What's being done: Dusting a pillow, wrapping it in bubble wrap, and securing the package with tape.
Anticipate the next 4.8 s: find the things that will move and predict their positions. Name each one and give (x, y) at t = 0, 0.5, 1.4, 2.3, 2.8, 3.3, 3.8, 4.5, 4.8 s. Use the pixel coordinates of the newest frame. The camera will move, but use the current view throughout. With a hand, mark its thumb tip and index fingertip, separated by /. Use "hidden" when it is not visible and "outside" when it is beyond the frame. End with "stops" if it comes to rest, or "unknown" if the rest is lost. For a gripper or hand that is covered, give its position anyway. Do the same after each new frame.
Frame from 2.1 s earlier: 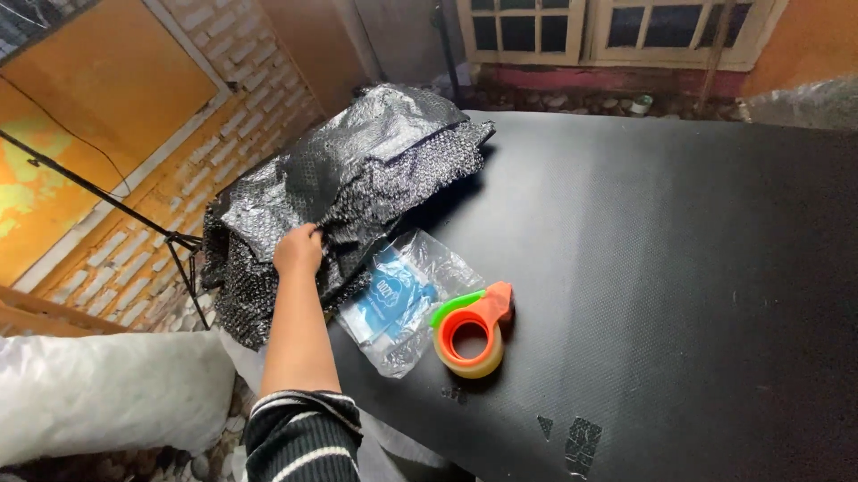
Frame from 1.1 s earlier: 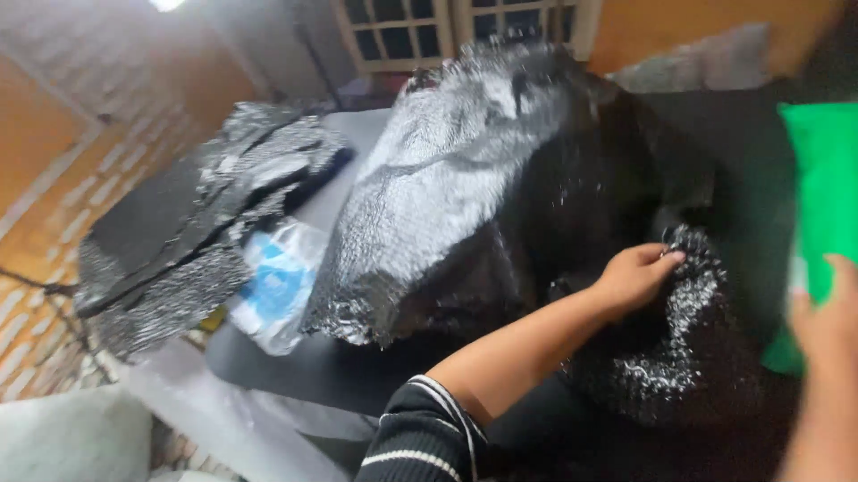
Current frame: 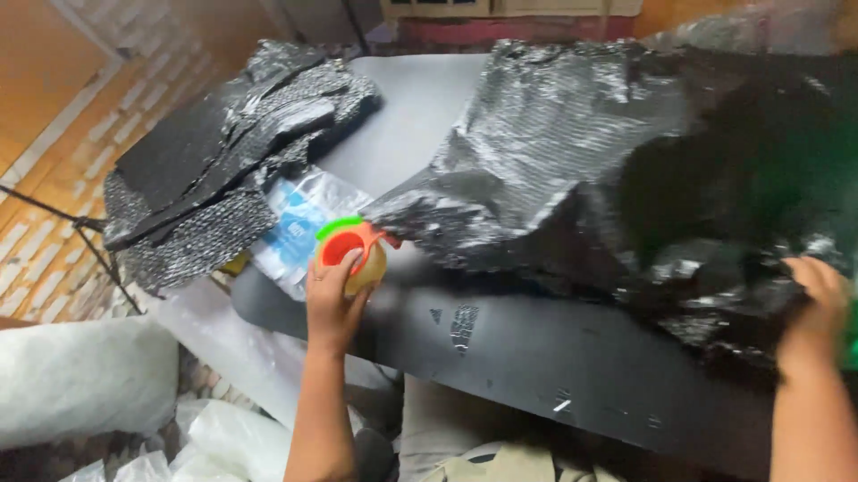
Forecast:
large black bubble wrap sheet: (623, 187) (618, 187) (586, 224) (509, 178) (453, 206) (525, 216) (478, 214) (531, 204) (521, 192)
tape roll with orange dispenser: (351, 254) (269, 264) (304, 260) (304, 260) hidden hidden hidden hidden hidden
left hand: (372, 285)/(358, 253) (296, 284)/(279, 267) (496, 297)/(491, 293) (227, 203)/(223, 195) (208, 233)/(147, 241) (412, 306)/(452, 265) (437, 327)/(444, 302) (509, 333)/(530, 248) (513, 232)/(506, 208)
right hand: (798, 277)/(786, 261) (788, 282)/(777, 265) (743, 304)/(802, 238) (749, 298)/(749, 281) (734, 295)/(786, 246) outside (779, 221)/(813, 185) (853, 199)/outside (783, 227)/(847, 185)

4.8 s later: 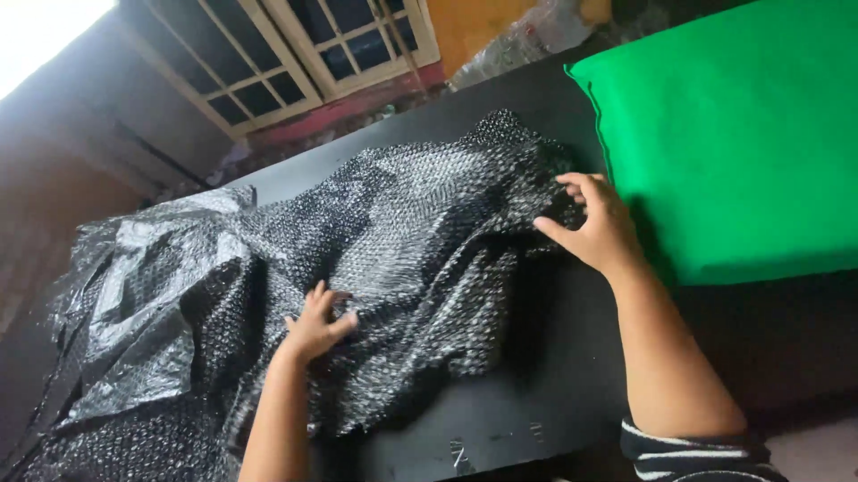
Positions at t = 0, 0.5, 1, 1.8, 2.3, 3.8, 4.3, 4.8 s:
large black bubble wrap sheet: (335, 288) (343, 275) (344, 283) (340, 286) (335, 288) (344, 269) (352, 275) (358, 256)
left hand: (360, 318)/(350, 296) (374, 299)/(335, 267) (372, 319)/(343, 279) (367, 313)/(340, 277) (369, 315)/(341, 280) (412, 325)/(409, 317) (393, 326)/(407, 303) (410, 247)/(399, 224)
right hand: (541, 225)/(560, 177) (594, 210)/(601, 162) (550, 234)/(569, 203) (558, 273)/(554, 223) (517, 310)/(506, 279) (624, 204)/(644, 143) (620, 201)/(610, 166) (616, 204)/(609, 165)

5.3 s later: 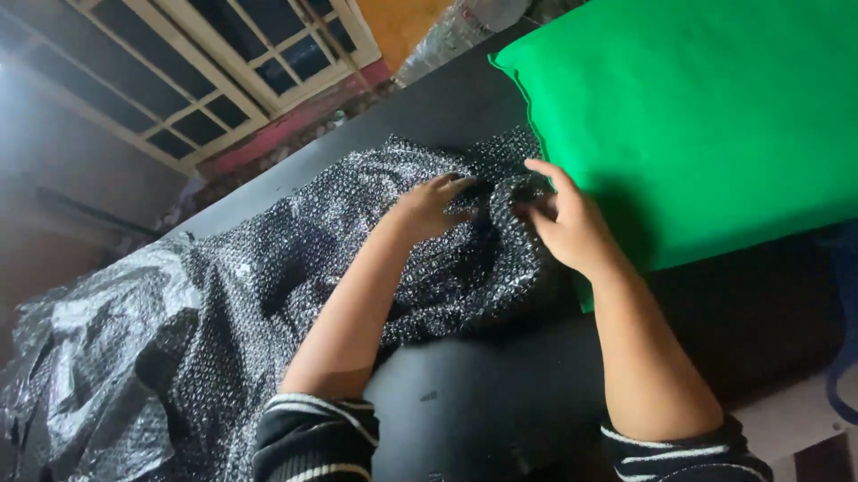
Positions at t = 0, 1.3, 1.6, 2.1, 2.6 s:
large black bubble wrap sheet: (308, 281) (305, 296) (312, 327) (321, 348) (376, 323)
pillow in green fabric bag: (697, 120) (697, 120) (697, 120) (697, 120) (680, 45)
left hand: (477, 213)/(473, 179) (346, 412)/(341, 390) (325, 461)/(332, 442) (371, 442)/(358, 402) (511, 395)/(481, 317)
right hand: (528, 214)/(521, 161) (550, 243)/(540, 166) (576, 222)/(552, 181) (635, 254)/(607, 222) (747, 28)/(743, 16)

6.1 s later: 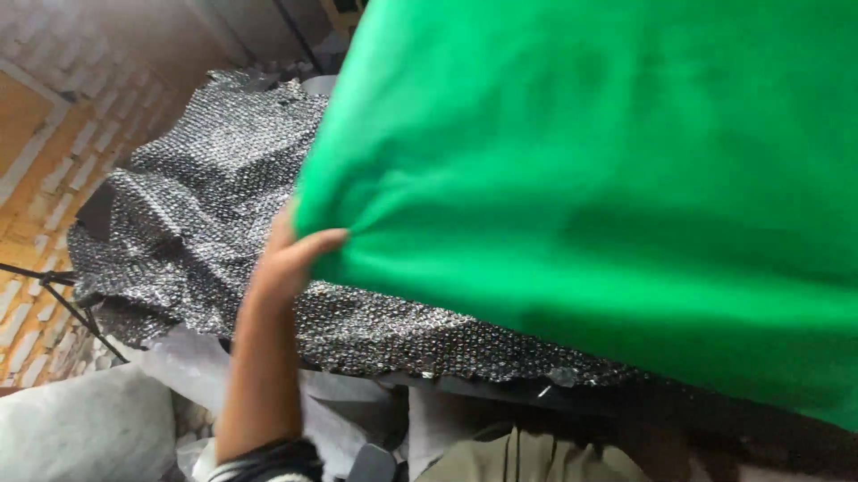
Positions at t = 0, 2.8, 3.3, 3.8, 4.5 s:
large black bubble wrap sheet: (288, 254) (373, 289) (357, 262) (445, 284) (436, 278)
pillow in green fabric bag: (603, 174) (644, 217) stops
left hand: (351, 236)/(339, 193) (311, 324)/(276, 326) (278, 313)/(274, 281) (497, 355)/(491, 346) (365, 204)/(380, 205)

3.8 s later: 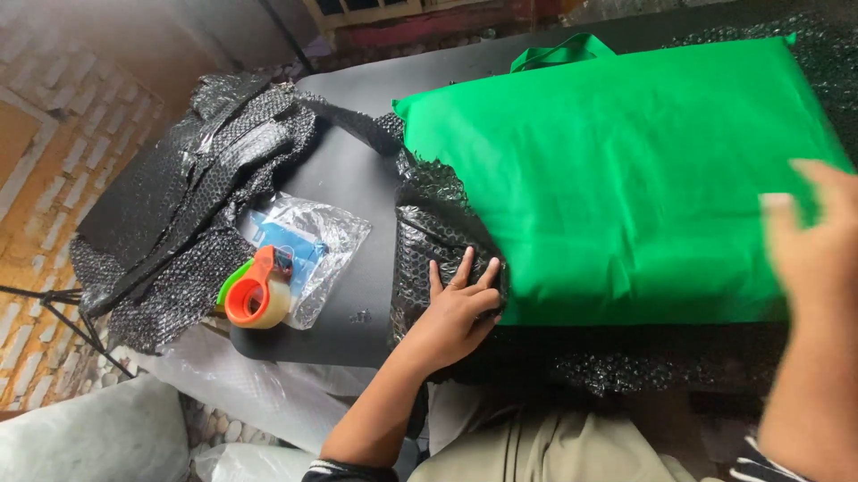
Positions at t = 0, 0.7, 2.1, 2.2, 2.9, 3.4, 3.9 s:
large black bubble wrap sheet: (442, 254) (434, 249) (428, 173) (427, 174) (451, 160) (451, 200) (449, 208)
left hand: (499, 321)/(492, 312) (358, 184)/(373, 187) (390, 89)/(396, 105) (394, 91)/(392, 102) (419, 144)/(406, 104) (447, 263)/(430, 197) (475, 355)/(447, 274)

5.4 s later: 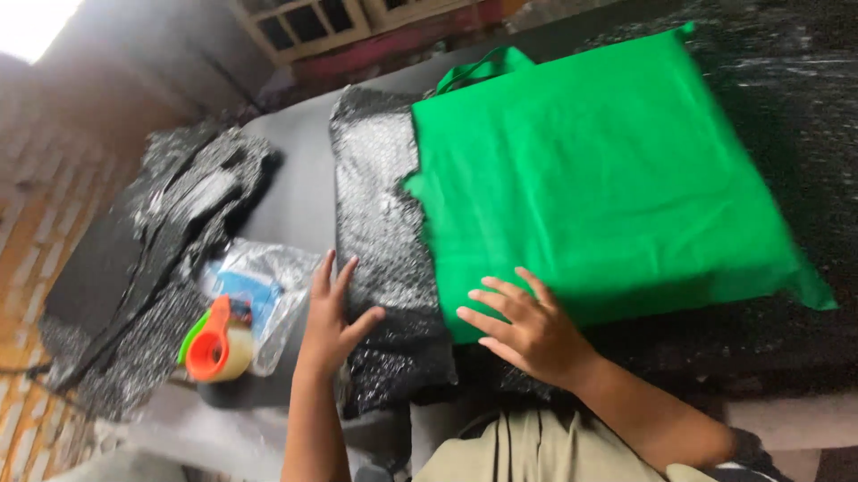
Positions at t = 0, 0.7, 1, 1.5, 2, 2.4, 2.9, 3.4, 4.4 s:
large black bubble wrap sheet: (386, 248) (812, 187) (855, 164) (854, 188) (851, 187) (564, 200) (544, 209) (541, 212) (519, 233)
left hand: (377, 312)/(354, 263) (402, 325)/(382, 265) (393, 303)/(386, 270) (386, 289)/(364, 220) (399, 286)/(388, 224) (395, 266)/(391, 222) (365, 218)/(383, 213) (428, 237)/(385, 215) (360, 243)/(374, 245)
right hand: (484, 339)/(462, 313) (517, 269)/(491, 268) (607, 273)/(615, 220) unknown

